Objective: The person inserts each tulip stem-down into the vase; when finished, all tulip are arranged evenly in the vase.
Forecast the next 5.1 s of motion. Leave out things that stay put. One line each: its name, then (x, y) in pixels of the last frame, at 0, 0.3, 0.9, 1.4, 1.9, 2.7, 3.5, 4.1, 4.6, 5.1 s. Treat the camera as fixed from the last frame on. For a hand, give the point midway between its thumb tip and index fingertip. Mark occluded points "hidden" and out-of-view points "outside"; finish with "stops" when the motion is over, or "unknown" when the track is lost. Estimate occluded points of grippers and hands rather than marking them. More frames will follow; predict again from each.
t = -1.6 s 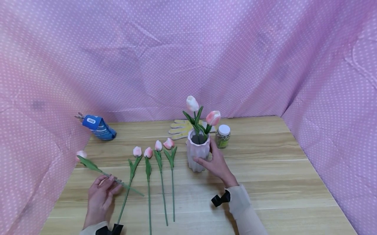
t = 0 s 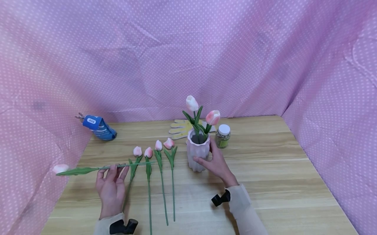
pale pink tulip: (98, 168) (100, 163) (102, 153) (109, 146) (121, 137) (142, 130) (144, 132) (152, 133) (165, 134) (172, 134)
left hand: (108, 167) (110, 161) (112, 151) (119, 144) (133, 137) (156, 132) (164, 133) (174, 135) (183, 137) (190, 139)

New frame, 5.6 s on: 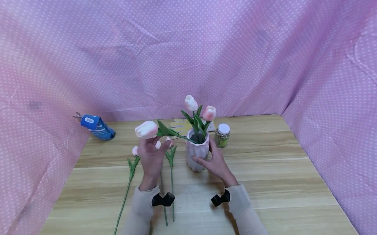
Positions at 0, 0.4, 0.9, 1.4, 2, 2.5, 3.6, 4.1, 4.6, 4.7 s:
pale pink tulip: (171, 133) (171, 133) (175, 133) (193, 138) (202, 136) (197, 139) stops
left hand: (161, 134) (144, 128) (149, 136) (179, 143) (191, 144) (183, 145) (114, 152) (122, 170) (127, 181) (127, 183)

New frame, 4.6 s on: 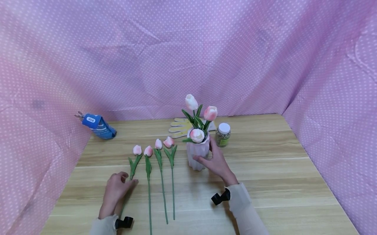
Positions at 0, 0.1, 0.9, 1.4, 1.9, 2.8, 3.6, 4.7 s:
pale pink tulip: (130, 181) (130, 181) (130, 182) (126, 182) (124, 180) (114, 171) (107, 171) (102, 157)
left hand: (128, 180) (128, 181) (127, 189) (124, 186) (122, 182) (114, 174) (110, 170) (104, 158)

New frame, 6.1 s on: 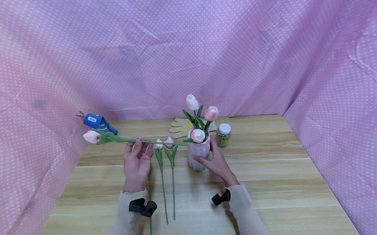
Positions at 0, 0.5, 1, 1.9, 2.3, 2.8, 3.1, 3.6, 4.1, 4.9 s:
pale pink tulip: (130, 140) (141, 136) (141, 134) (150, 130) (158, 127) (164, 125) (167, 125) (167, 135) (168, 138) (174, 140)
left hand: (134, 140) (146, 137) (150, 134) (165, 130) (173, 129) (179, 129) (182, 130) (172, 133) (148, 144) (147, 141)

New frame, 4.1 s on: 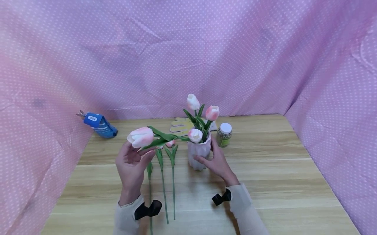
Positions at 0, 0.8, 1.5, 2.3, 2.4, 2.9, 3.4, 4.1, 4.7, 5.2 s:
pale pink tulip: (168, 138) (174, 139) (186, 132) (191, 128) (189, 130) stops
left hand: (148, 143) (147, 141) (169, 131) (178, 133) (175, 133) (141, 133) (126, 144) (135, 168) (145, 181) (148, 185)

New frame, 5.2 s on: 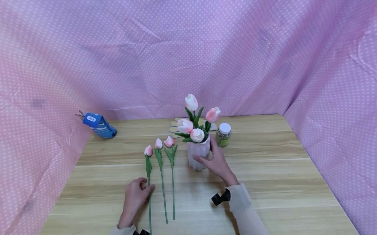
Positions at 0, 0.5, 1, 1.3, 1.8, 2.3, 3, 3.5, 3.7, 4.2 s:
pale pink tulip: (149, 184) (149, 184) (147, 184) (146, 183) (142, 182) (137, 178) (125, 169) (115, 165) (112, 163) (111, 155)
left hand: (147, 185) (148, 190) (147, 192) (146, 191) (141, 186) (138, 182) (129, 171) (123, 164) (122, 162) (121, 153)

